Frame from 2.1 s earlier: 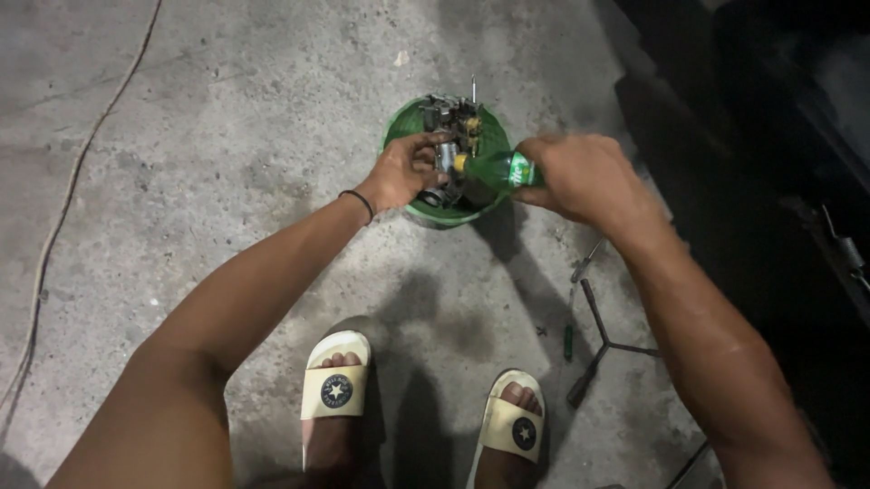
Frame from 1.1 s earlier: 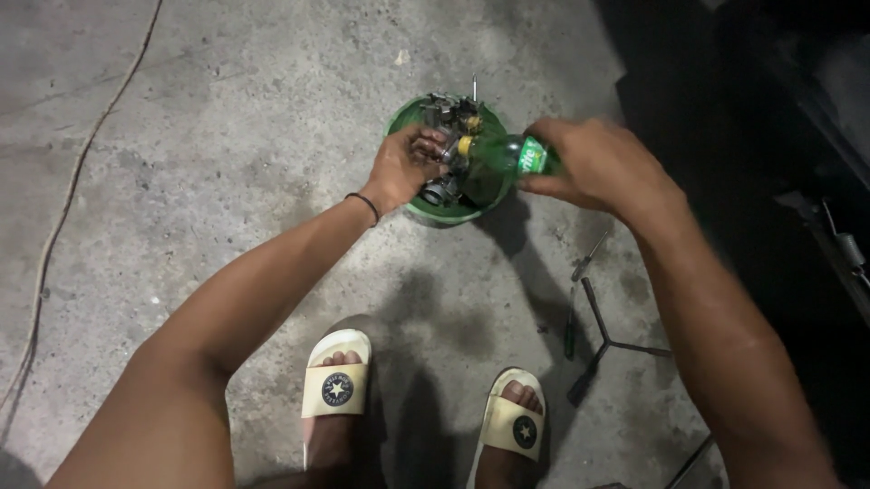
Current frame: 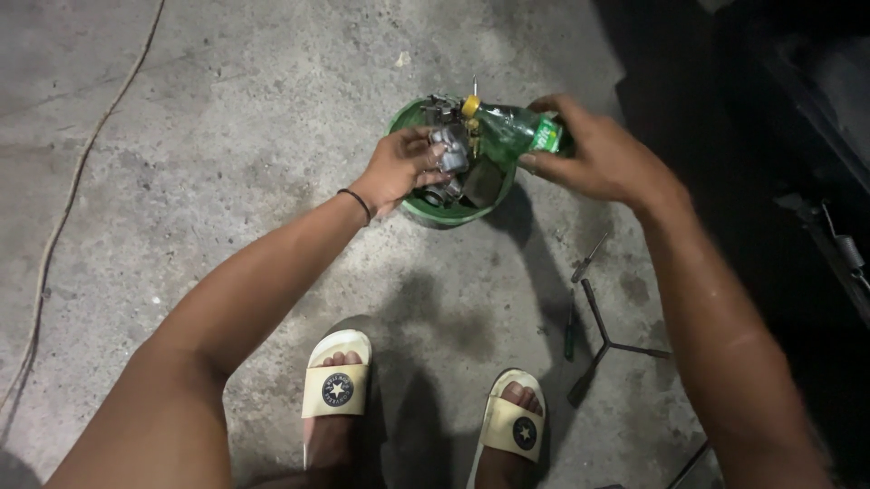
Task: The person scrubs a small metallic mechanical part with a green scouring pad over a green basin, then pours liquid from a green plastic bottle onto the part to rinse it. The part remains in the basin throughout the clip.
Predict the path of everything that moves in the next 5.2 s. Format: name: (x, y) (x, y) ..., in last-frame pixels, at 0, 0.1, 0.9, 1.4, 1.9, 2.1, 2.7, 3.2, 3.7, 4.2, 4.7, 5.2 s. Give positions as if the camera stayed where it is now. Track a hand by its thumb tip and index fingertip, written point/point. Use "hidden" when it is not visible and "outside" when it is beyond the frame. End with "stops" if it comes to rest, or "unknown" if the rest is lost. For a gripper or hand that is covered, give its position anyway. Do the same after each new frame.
green plastic bottle with yellow cap: (533, 133) (534, 147) (520, 146) (519, 145) (516, 140) (523, 136) (526, 142) (528, 146) (540, 123) (516, 139) (511, 131) (530, 161)
left hand: (447, 147)/(438, 132) (441, 142)/(435, 128) (463, 185)/(445, 136) (459, 176)/(448, 130) (458, 179)/(453, 134) (461, 175)/(450, 133) (458, 176)/(451, 135) (460, 172)/(446, 132) (431, 126)/(440, 121) (436, 125)/(446, 134) (434, 143)/(447, 129) (435, 139)/(441, 117)
right hand: (529, 164)/(534, 110) (527, 155)/(529, 112) (522, 178)/(520, 125) (523, 182)/(520, 125) (519, 177)/(520, 123) (522, 175)/(529, 120) (530, 176)/(535, 129) (531, 178)/(533, 127) (536, 162)/(549, 103) (520, 169)/(530, 126) (508, 167)/(519, 113) (523, 149)/(519, 126)

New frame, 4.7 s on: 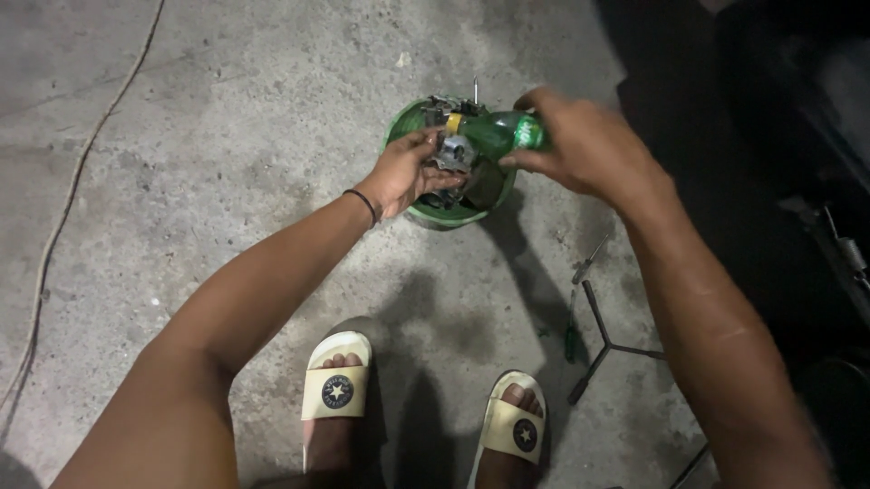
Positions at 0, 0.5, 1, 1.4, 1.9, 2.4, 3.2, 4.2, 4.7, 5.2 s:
green plastic bottle with yellow cap: (514, 133) (532, 163) (536, 158) (502, 158) (502, 159) (504, 144) (499, 155) (537, 190) (523, 166) (505, 151)
small silver metal carburetor bowl: (455, 153) (456, 146) (459, 152) (457, 157) (458, 157) (460, 162) (459, 176) (450, 167) stops
left hand: (436, 145)/(449, 131) (437, 141)/(443, 118) (465, 177)/(450, 124) (468, 180)/(453, 132) (465, 180)/(451, 134) (469, 180)/(451, 136) (452, 181)/(450, 145) (451, 172)/(441, 134) (455, 170)/(445, 133) (449, 167)/(442, 132)
right hand: (511, 169)/(522, 114) (525, 151)/(521, 128) (503, 186)/(508, 129) (511, 197)/(506, 128) (509, 199)/(510, 137) (503, 189)/(518, 133) (504, 191)/(501, 131) (520, 205)/(521, 169) (528, 203)/(522, 149) (525, 173)/(520, 135)

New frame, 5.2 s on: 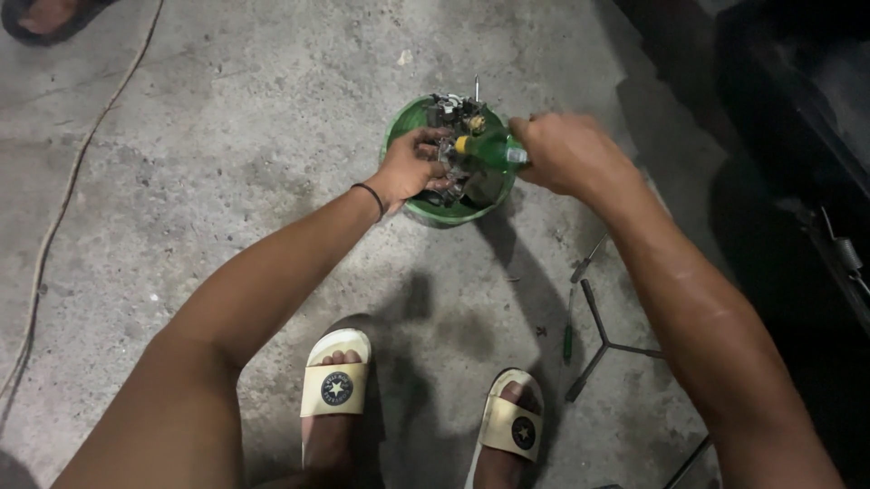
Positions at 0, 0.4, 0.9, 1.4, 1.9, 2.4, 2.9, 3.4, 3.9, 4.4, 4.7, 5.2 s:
green plastic bottle with yellow cap: (506, 151) (510, 146) (520, 152) (530, 154) (542, 155) (544, 164) (550, 143) (528, 122) (543, 116) (520, 121) (530, 120) (538, 120)
metal carburetor body with yellow float: (457, 115) (457, 115) (457, 115) (457, 115) (457, 115) (461, 127) (465, 130) (452, 130) (460, 130) (456, 135) (456, 132) (451, 124)
left hand: (449, 167)/(442, 131) (439, 164)/(458, 128) (417, 127)/(450, 117) (409, 159)/(412, 141) (465, 139)/(454, 82) (462, 114)/(455, 98) (451, 112)/(449, 99) (440, 113)/(437, 101) (445, 115)/(445, 101) (445, 122)/(443, 108) (445, 120)/(444, 106) (431, 101)/(436, 104)
right hand: (526, 173)/(521, 135) (524, 175)/(524, 130) (522, 185)/(525, 136) (522, 167)/(532, 121) (528, 168)/(541, 122) (533, 178)/(537, 132) (556, 176)/(555, 114) (544, 156)/(550, 122) (549, 159)/(562, 106) (534, 156)/(544, 115) (541, 155)/(557, 117) (551, 154)/(554, 108)

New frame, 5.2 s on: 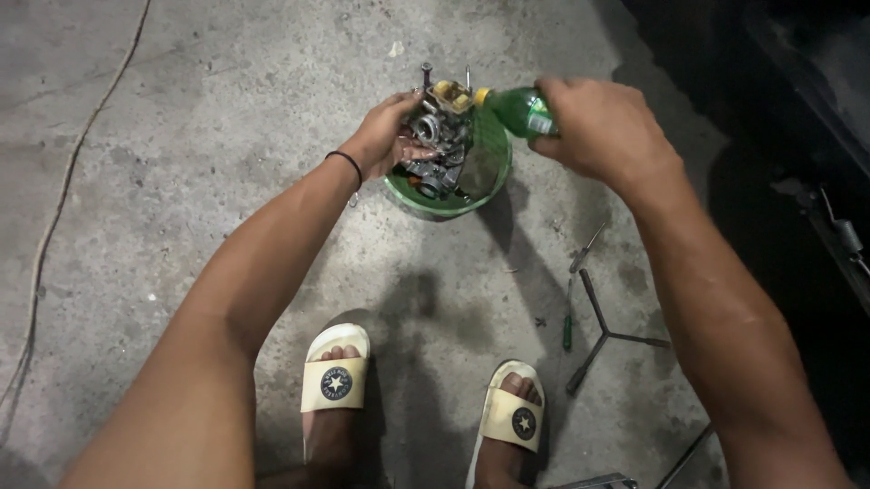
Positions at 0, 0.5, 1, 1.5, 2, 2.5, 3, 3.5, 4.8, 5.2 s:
green plastic bottle with yellow cap: (529, 113) (535, 109) (524, 122) (523, 125) (527, 116) (519, 114) (534, 111) (526, 131) (535, 113) (515, 132)
metal carburetor body with yellow float: (438, 120) (442, 119) (445, 127) (443, 127) (449, 121) (448, 120) (443, 114) (458, 140) stops
left hand: (421, 96)/(427, 98) (423, 96)/(435, 104) (431, 101)/(440, 120) (428, 93)/(451, 114) (451, 113)/(461, 124) (438, 105)/(457, 130) (458, 130)/(428, 101) (468, 164)/(449, 118) (470, 156)/(469, 110) (481, 157)/(475, 111)
right hand: (542, 147)/(545, 99) (546, 148)/(549, 87) (540, 154)/(538, 108) (530, 162)/(533, 102) (533, 154)/(537, 90) (528, 152)/(528, 92) (541, 150)/(545, 81) (538, 160)/(537, 114) (547, 154)/(549, 92) (529, 160)/(531, 115)

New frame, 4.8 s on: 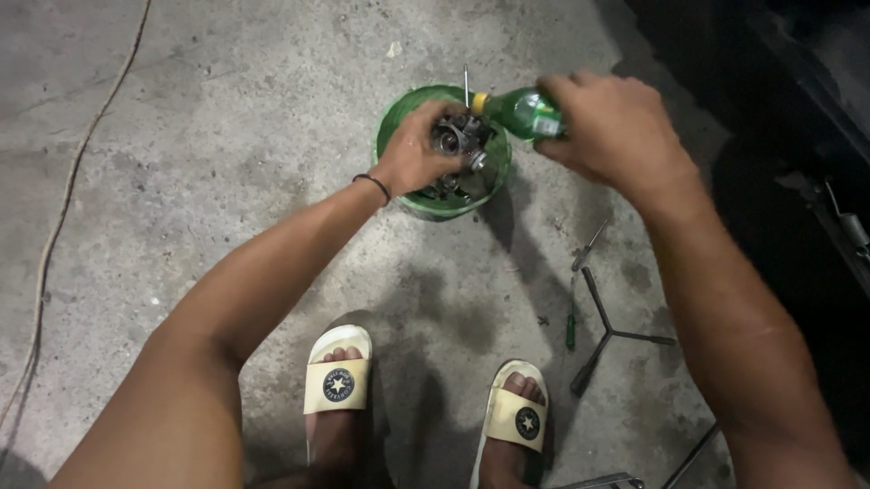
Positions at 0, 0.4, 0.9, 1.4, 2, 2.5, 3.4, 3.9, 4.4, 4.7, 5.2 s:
green plastic bottle with yellow cap: (531, 113) (512, 132) (541, 106) (534, 118) (546, 119) (520, 134) (529, 109) (526, 115) (528, 101) (547, 102) (526, 113)
metal carburetor body with yellow float: (459, 140) (460, 140) (460, 134) (453, 134) (446, 128) (448, 133) (449, 133) (450, 136) (452, 131) stops
left hand: (468, 156)/(466, 110) (479, 157)/(472, 112) (465, 160)/(465, 111) (441, 141)/(460, 118) (423, 143)/(455, 132) (400, 141)/(392, 148) (426, 151)/(431, 151) (414, 153)/(412, 155) (427, 142)/(463, 147) (434, 148)/(459, 132) (418, 146)/(460, 131)
right hand: (544, 154)/(545, 91) (527, 159)/(528, 114) (554, 143)/(553, 78) (550, 142)/(549, 103) (557, 151)/(562, 97) (535, 152)/(536, 113) (539, 133)/(543, 90) (543, 137)/(540, 87) (541, 135)/(545, 74) (555, 134)/(562, 82) (539, 134)/(546, 96)

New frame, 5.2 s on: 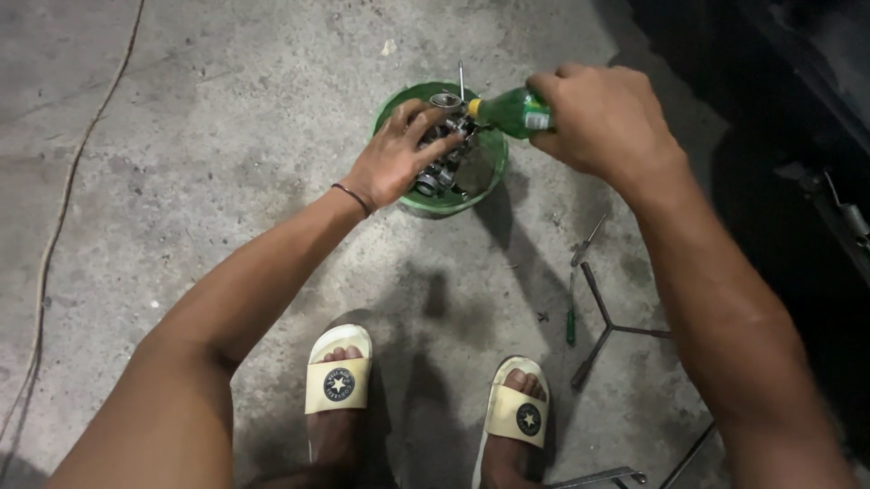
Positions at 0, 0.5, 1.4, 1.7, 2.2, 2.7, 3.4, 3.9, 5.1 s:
green plastic bottle with yellow cap: (523, 113) (535, 106) (520, 95) (518, 101) (523, 97) (540, 128) (502, 123) (486, 119) (493, 121)
left hand: (416, 147)/(458, 131) (427, 142)/(440, 103) (423, 144)/(444, 113) (432, 144)/(451, 121) (433, 145)/(439, 107) (441, 134)/(428, 97) (441, 128)/(418, 97) (443, 126)/(418, 98) (414, 102)/(412, 110)
right hand: (537, 133)/(543, 95) (550, 135)/(558, 98) (532, 125)/(539, 78) (529, 127)/(537, 82) (532, 127)/(541, 79) (521, 109)/(523, 84) (512, 154)/(515, 113) (494, 149)/(506, 107) (528, 122)/(517, 111)

